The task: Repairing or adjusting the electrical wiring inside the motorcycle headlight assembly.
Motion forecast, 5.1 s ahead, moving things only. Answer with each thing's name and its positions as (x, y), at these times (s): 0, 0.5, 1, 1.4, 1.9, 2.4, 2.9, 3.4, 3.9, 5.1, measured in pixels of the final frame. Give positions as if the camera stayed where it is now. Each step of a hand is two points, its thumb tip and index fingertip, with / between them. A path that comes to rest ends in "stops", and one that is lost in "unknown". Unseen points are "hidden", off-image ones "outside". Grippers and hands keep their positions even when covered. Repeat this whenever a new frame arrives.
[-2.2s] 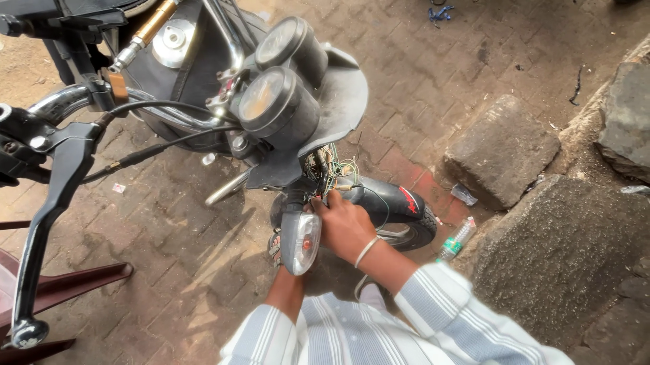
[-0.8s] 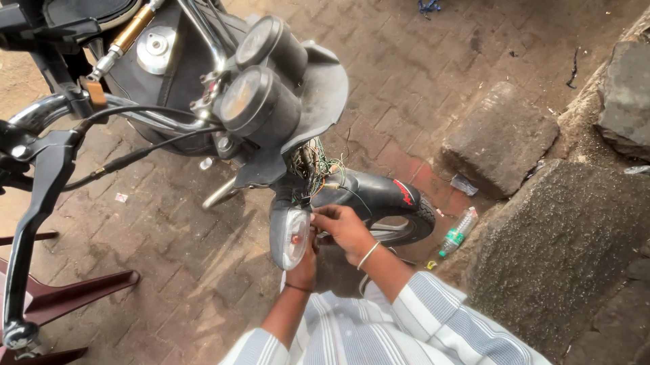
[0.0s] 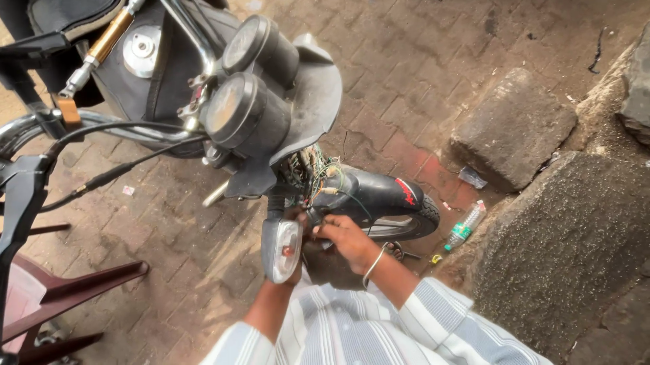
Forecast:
bundle of coloured headlight wires: (310, 172) (310, 173) (313, 168) (316, 166) (311, 163) (317, 158) (313, 160) (297, 150) (305, 142) (305, 142)
small black wire cutter: hidden hidden hidden hidden (348, 282) (363, 287) (359, 283) (382, 251) (378, 262) (459, 267)
left hand: (305, 217)/(306, 212) (309, 204)/(307, 202) (311, 193)/(315, 197) (304, 189)/(313, 190) (305, 199)/(302, 186) (313, 193)/(306, 184) (305, 184)/(300, 181) (286, 183)/(283, 179) (269, 235)/(266, 225) (452, 268)/(453, 240)
right hand: (315, 228)/(311, 230) (312, 213)/(311, 209) (315, 203)/(309, 205) (319, 231)/(317, 234) (339, 270)/(333, 268) (345, 279)/(350, 270) (339, 268)/(341, 261) (373, 214)/(373, 212) (372, 227)/(362, 245) (458, 250)/(461, 261)

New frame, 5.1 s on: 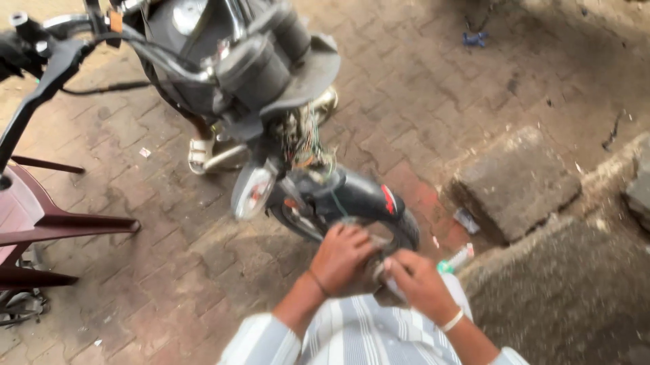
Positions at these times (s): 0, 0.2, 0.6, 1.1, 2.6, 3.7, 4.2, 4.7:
small black wire cutter: (387, 276) (424, 233) (513, 126) (483, 101) hidden hidden hidden hidden
left hand: (377, 271)/(384, 246) (386, 230)/(392, 214) (417, 138)/(409, 127) (407, 151)/(395, 148) (322, 140)/(310, 153) (333, 139)/(326, 141) (341, 131)/(327, 140) (356, 156)/(348, 160)
right hand: (390, 260)/(391, 271) (431, 234)/(437, 240) (490, 112)/(489, 124) (458, 93)/(449, 97) (350, 111)/(339, 114) (342, 128)/(331, 127) (342, 126)/(330, 125) (323, 114)/(317, 121)

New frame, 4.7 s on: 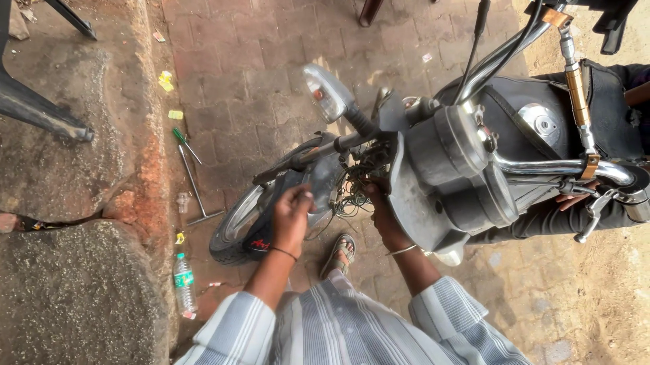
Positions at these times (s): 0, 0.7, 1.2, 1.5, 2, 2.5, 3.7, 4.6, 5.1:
bundle of coloured headlight wires: (364, 174) (364, 179) (364, 174) (364, 175) (366, 167) (366, 170) (358, 182) (354, 170) (353, 166)
left hand: (310, 197)/(312, 189) (348, 191)/(357, 169) (345, 203)/(340, 177) (348, 202)/(346, 180) (342, 197)/(348, 181) (352, 202)/(349, 187) (327, 193)/(320, 191) (349, 205)/(356, 207) (354, 201)/(360, 201)
right hand: (369, 184)/(367, 178) (360, 205)/(363, 195) (350, 209)/(357, 200) (348, 211)/(353, 198) (347, 209)/(354, 201) (353, 219)/(358, 207) (353, 224)/(355, 214) (363, 233)/(366, 198) (366, 214)/(367, 200)

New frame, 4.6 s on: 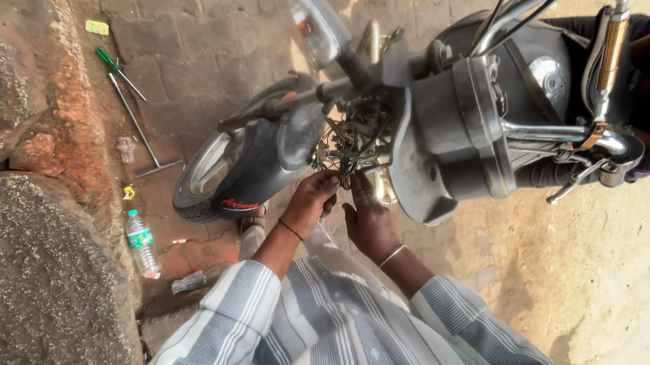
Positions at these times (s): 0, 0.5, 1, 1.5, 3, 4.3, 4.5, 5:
bundle of coloured headlight wires: (351, 144) (352, 143) (354, 147) (363, 148) (351, 136) (339, 135) stops
left hand: (336, 179)/(343, 181) (345, 178)/(349, 176) (334, 173)/(336, 162) (331, 163)/(336, 157) (343, 162)/(339, 151) (334, 129)/(332, 140) (320, 139)/(325, 144) (322, 150)/(319, 153)
right hand: (348, 210)/(356, 173) (356, 193)/(359, 178) (344, 192)/(344, 185) (337, 184)/(341, 170) (358, 171)/(361, 167) (348, 156)/(352, 149) (345, 163)/(347, 152) (348, 171)/(349, 156)

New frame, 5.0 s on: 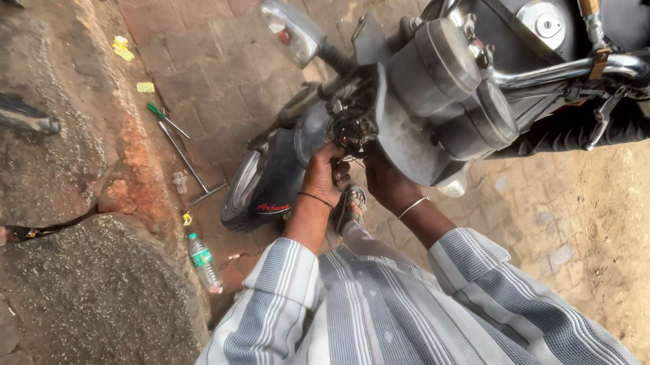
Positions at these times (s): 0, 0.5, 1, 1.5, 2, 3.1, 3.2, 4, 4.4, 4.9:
bundle of coloured headlight wires: (350, 128) (352, 124) (352, 125) (351, 124) (353, 124) (348, 132) (347, 128) (349, 138) (355, 138) (351, 152)
left hand: (339, 148)/(337, 151) (341, 144)/(338, 148) (341, 146)/(342, 146) (343, 147)/(346, 144) (333, 141)/(337, 147) (335, 144)/(335, 146) (340, 143)/(340, 146) (336, 154)/(342, 161) (346, 152)/(347, 161) (338, 180)/(343, 187)
right hand: (368, 160)/(365, 147) (359, 163)/(359, 141) (358, 162)/(355, 151) (359, 160)/(351, 139) (354, 158)/(352, 146) (347, 172)/(341, 159) (351, 165)/(348, 157) (356, 166)/(349, 158) (366, 167)/(364, 163) (365, 186)/(364, 176)

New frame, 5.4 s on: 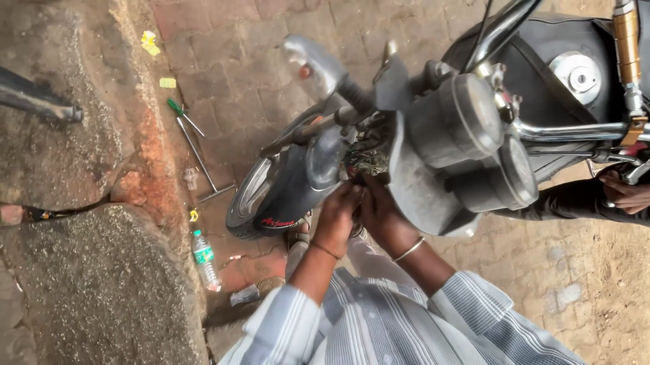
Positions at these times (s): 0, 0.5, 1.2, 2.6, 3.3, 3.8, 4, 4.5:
bundle of coloured headlight wires: (366, 157) (352, 157) (350, 164) (361, 150) (350, 142) (348, 143) (346, 146) (355, 165)
left hand: (353, 190)/(359, 181) (366, 191)/(369, 183) (360, 204)/(367, 197) (352, 184)/(353, 181) (347, 177)/(347, 178) (340, 180)/(338, 172) (342, 182)/(337, 177) (346, 212)/(344, 216)
right hand: (360, 191)/(360, 172) (362, 184)/(364, 179) (371, 197)/(376, 200) (368, 167)/(369, 162) (346, 155)/(357, 144) (339, 158)/(344, 155) (343, 159)/(348, 152) (371, 197)/(360, 182)

